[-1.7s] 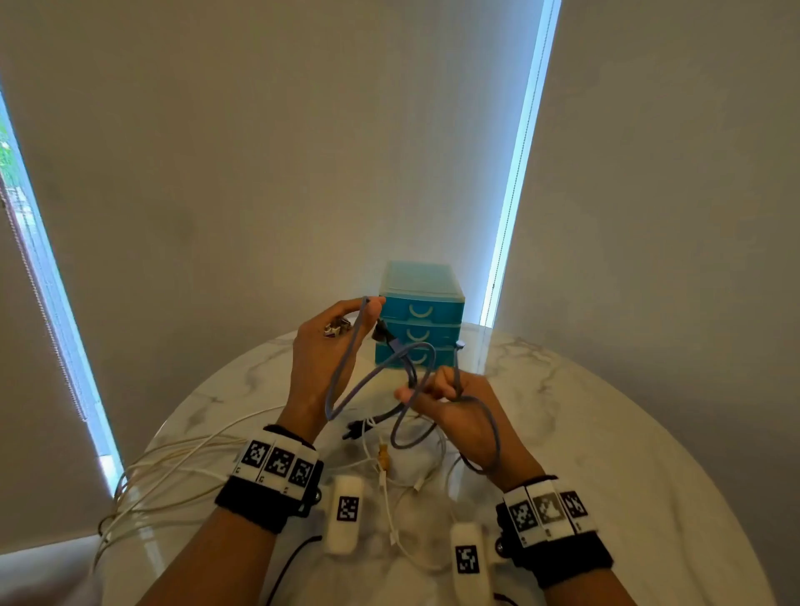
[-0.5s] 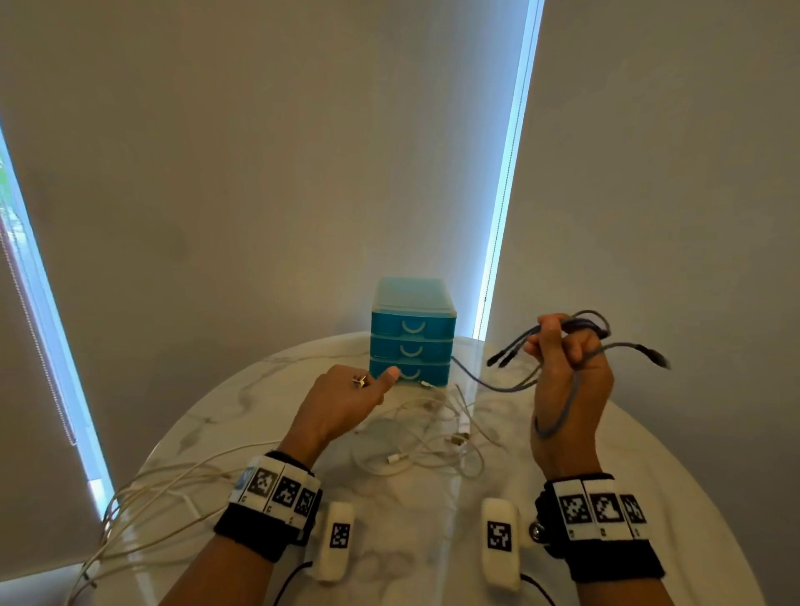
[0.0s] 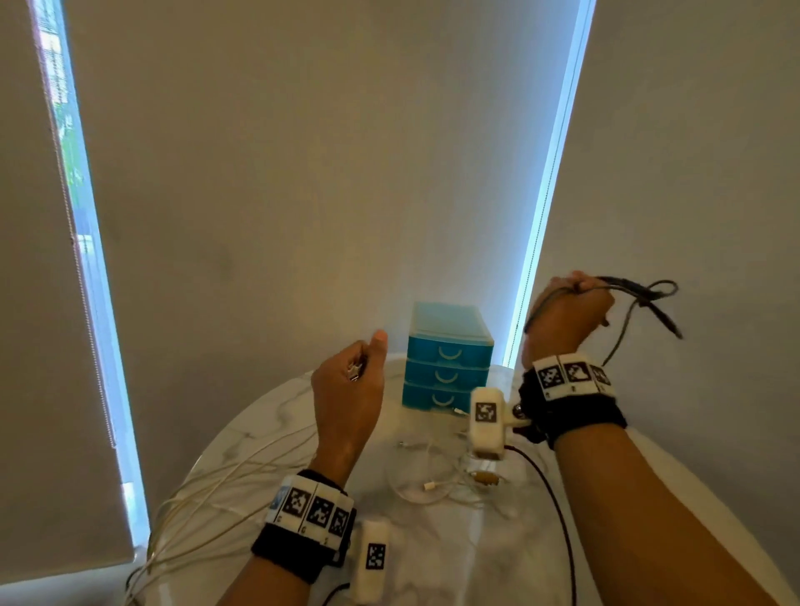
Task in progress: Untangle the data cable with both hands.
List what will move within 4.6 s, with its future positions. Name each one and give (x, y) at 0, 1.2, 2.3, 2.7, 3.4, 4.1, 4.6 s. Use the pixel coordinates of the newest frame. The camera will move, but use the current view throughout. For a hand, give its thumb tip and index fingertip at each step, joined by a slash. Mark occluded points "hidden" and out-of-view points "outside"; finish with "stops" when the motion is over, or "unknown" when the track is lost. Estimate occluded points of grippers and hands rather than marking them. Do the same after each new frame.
bundle of mostly white data cables: (231, 487) (220, 516) (226, 504) (220, 512) (225, 503) (234, 507) (239, 507)
dark gray data cable: (625, 294) (424, 440) (370, 449) hidden hidden hidden hidden
white cable with yellow plug: (456, 475) (456, 475) (456, 475) (479, 466) (470, 448) (454, 460) (443, 483)
left hand: (380, 334)/(368, 384) (405, 341)/(407, 367) (399, 343)/(401, 365) (457, 426)/(443, 438) (430, 445)/(422, 448) (453, 405)/(456, 421) (460, 420)/(454, 437)
right hand: (559, 276)/(552, 281) (410, 440)/(418, 479) (478, 416)/(474, 406) (482, 479)/(480, 470) (492, 439)/(495, 434) (490, 422)/(481, 410) (464, 421)/(451, 442)

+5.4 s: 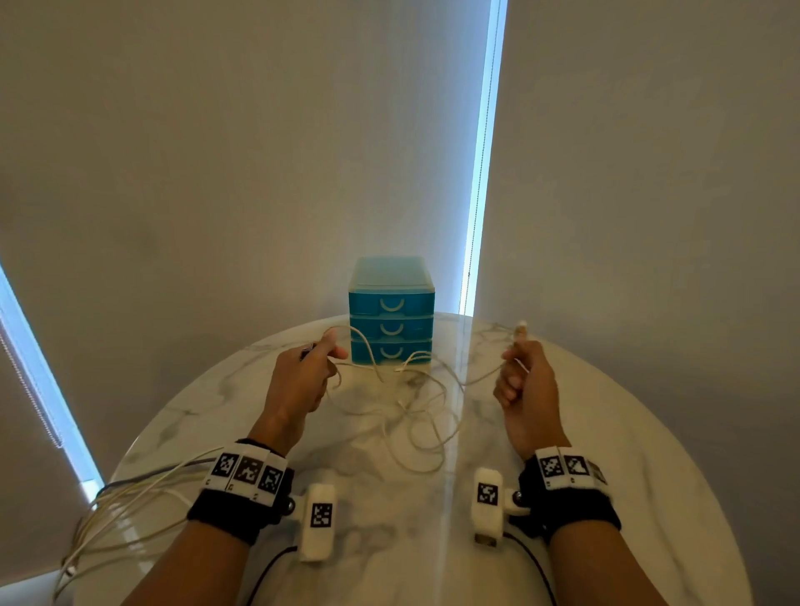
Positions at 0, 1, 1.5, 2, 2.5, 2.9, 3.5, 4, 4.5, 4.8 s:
bundle of mostly white data cables: (156, 482) (151, 483) (150, 482) (151, 486) (152, 480) (153, 471) (296, 281) (272, 270) (175, 471) (169, 468)
white cable with yellow plug: (419, 394) (406, 389) (406, 392) (386, 385) (398, 371) (406, 378) (397, 388) (418, 339) (409, 320) (405, 319)
left hand: (327, 329)/(342, 357) (323, 325)/(345, 344) (349, 331)/(361, 351) (383, 365)/(380, 369) (357, 336)/(367, 360) (380, 367)/(367, 396) (335, 251)/(349, 279) (315, 248)/(316, 266) (423, 347)/(409, 364) (389, 339)/(381, 355)
right hand: (513, 345)/(505, 359) (451, 380)/(448, 360) (451, 367)/(455, 322) (457, 349)/(469, 322) (487, 342)/(477, 325) (481, 333)/(456, 343) (404, 308)/(415, 298) (485, 237)/(458, 252) (470, 222)/(445, 236) (442, 226)/(420, 251)

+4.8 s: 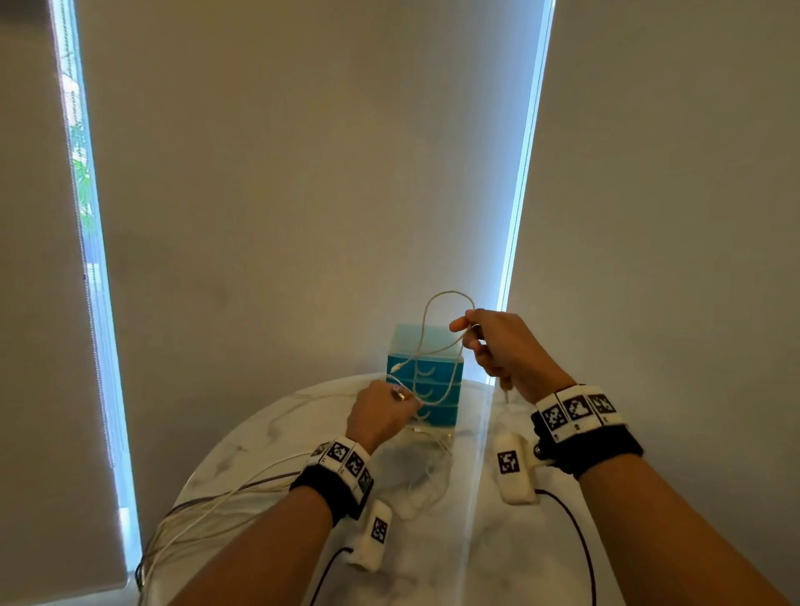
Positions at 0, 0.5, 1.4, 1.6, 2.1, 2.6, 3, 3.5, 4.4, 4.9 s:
bundle of mostly white data cables: (231, 496) (225, 500) (249, 497) (253, 494) (246, 498) (355, 417) (341, 424) (221, 506) (349, 311) (218, 500)
white cable with yellow plug: (440, 387) (452, 404) (469, 348) (476, 349) (465, 356) (419, 377) (460, 422) (498, 400) (399, 426) (441, 422)
left hand: (423, 402)/(414, 416) (419, 390)/(431, 389) (465, 430)/(440, 418) (441, 415)/(440, 429) (446, 427)/(436, 441) (415, 355)/(419, 375) (415, 381)/(416, 380) (419, 531)/(390, 526) (367, 289)/(375, 318) (418, 369)/(416, 411)
right hand: (476, 315)/(457, 333) (534, 352)/(532, 336) (533, 260)/(520, 242) (547, 252)/(536, 232) (547, 289)/(532, 274) (400, 394)/(417, 390) (478, 358)/(488, 359) (497, 339)/(481, 333) (375, 417)/(343, 403) (436, 414)/(437, 399)

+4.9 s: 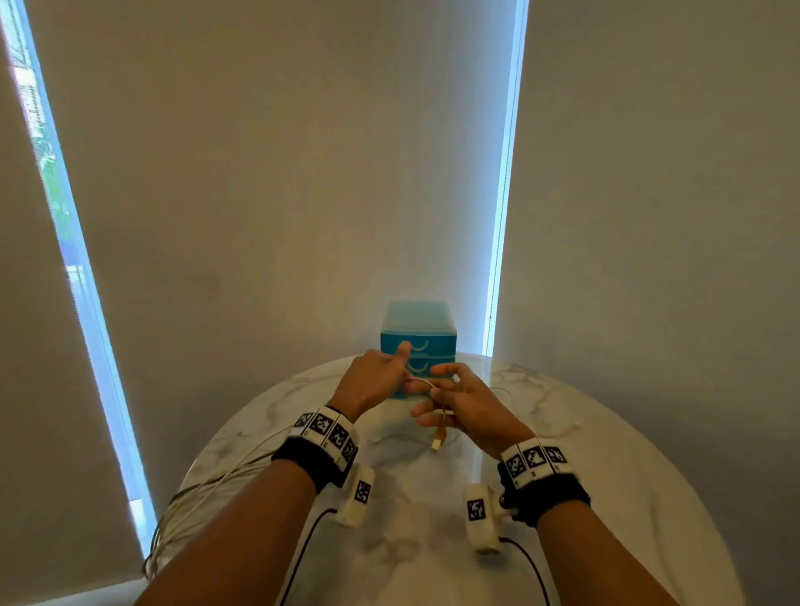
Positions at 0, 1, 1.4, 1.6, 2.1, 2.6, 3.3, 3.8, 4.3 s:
bundle of mostly white data cables: (219, 484) (247, 486) (244, 491) (225, 499) (225, 499) (220, 502) (226, 493) (221, 495) (228, 489)
thin white cable: hidden (508, 405) (508, 405) (508, 405) (476, 393) (444, 399) (486, 411) (465, 427) (428, 363)
left hand: (409, 343)/(410, 385) (439, 366)/(428, 396) (379, 354)/(396, 393) (316, 362)/(349, 386) (295, 373)/(336, 389) (354, 362)/(370, 384) (346, 362)/(356, 382) (332, 357)/(349, 380) (369, 363)/(378, 378)
right hand: (429, 387)/(430, 371) (427, 420)/(428, 409) (451, 415)/(450, 413) (444, 431)/(440, 429) (391, 442)/(383, 432) (392, 408)/(390, 411) (461, 403)/(463, 392) (462, 399)/(463, 390) (472, 380)/(473, 379)

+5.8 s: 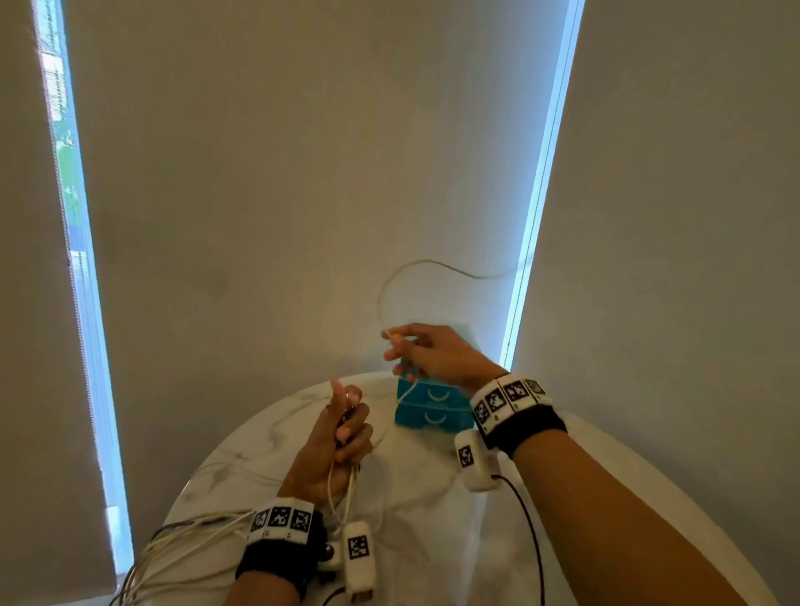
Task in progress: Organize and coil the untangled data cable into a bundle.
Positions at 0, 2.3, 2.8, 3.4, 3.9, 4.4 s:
bundle of mostly white data cables: (206, 531) hidden hidden (443, 537) (433, 546) (434, 546)

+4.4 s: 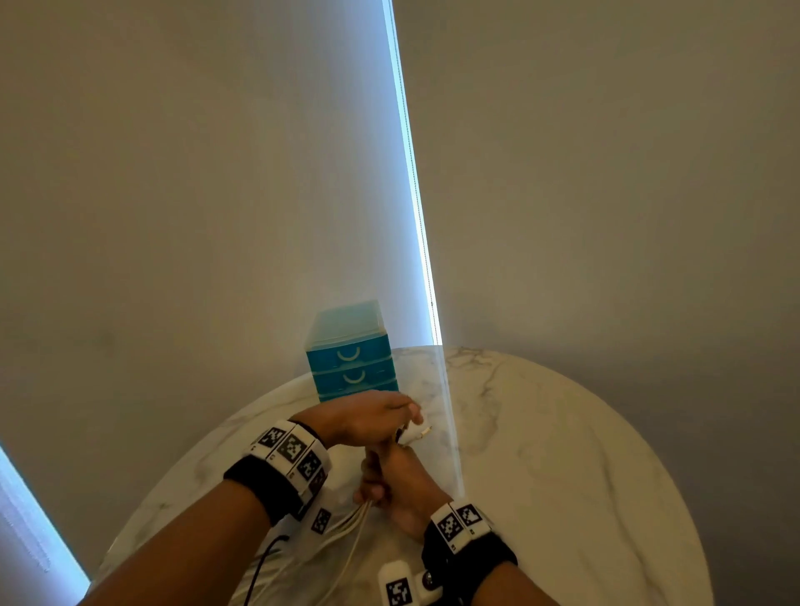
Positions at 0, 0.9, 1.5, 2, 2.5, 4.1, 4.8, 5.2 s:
bundle of mostly white data cables: (350, 522) (374, 440) (279, 381) (346, 480) (389, 375) (377, 431) (273, 465) (201, 488)
left hand: (414, 406)/(421, 419) (376, 444)/(361, 473) (204, 310)/(160, 348) (330, 364)/(327, 415) (237, 421)/(225, 468) (372, 413)/(359, 453) (489, 393)/(472, 389) (456, 397)/(458, 406)
right hand: (367, 438)/(371, 454) (392, 375)/(418, 395) (387, 339)/(419, 372) (314, 429)/(326, 455) (484, 323)/(490, 338) (422, 365)/(434, 405) unknown

